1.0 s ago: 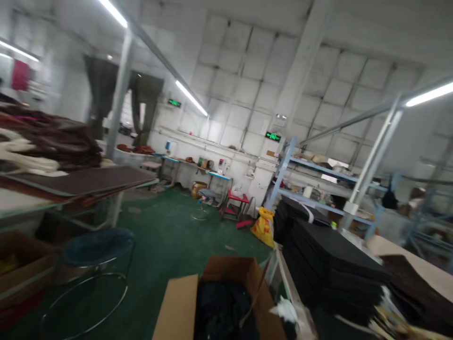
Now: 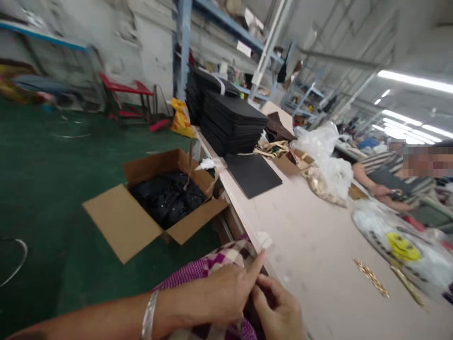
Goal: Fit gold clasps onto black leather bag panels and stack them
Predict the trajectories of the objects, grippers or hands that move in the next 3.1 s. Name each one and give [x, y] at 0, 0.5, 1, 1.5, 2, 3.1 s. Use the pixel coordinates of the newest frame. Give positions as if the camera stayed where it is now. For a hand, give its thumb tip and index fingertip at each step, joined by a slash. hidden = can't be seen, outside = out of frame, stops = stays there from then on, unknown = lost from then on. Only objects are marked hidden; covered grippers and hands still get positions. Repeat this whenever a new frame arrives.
black leather panel: [253, 175] [253, 175] [253, 175] [252, 202] [256, 212] [256, 212]
small gold clasp: hidden hidden [233, 217] [219, 208] [216, 207] hidden
left hand: [242, 309]/[264, 263] [245, 273]/[261, 232] [243, 221]/[247, 214] [234, 202]/[232, 206] [233, 203]/[226, 203] unknown

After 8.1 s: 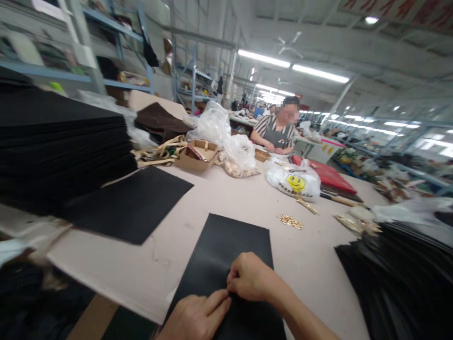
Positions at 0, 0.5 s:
left hand: [221, 334]/[232, 301] outside/[233, 305]

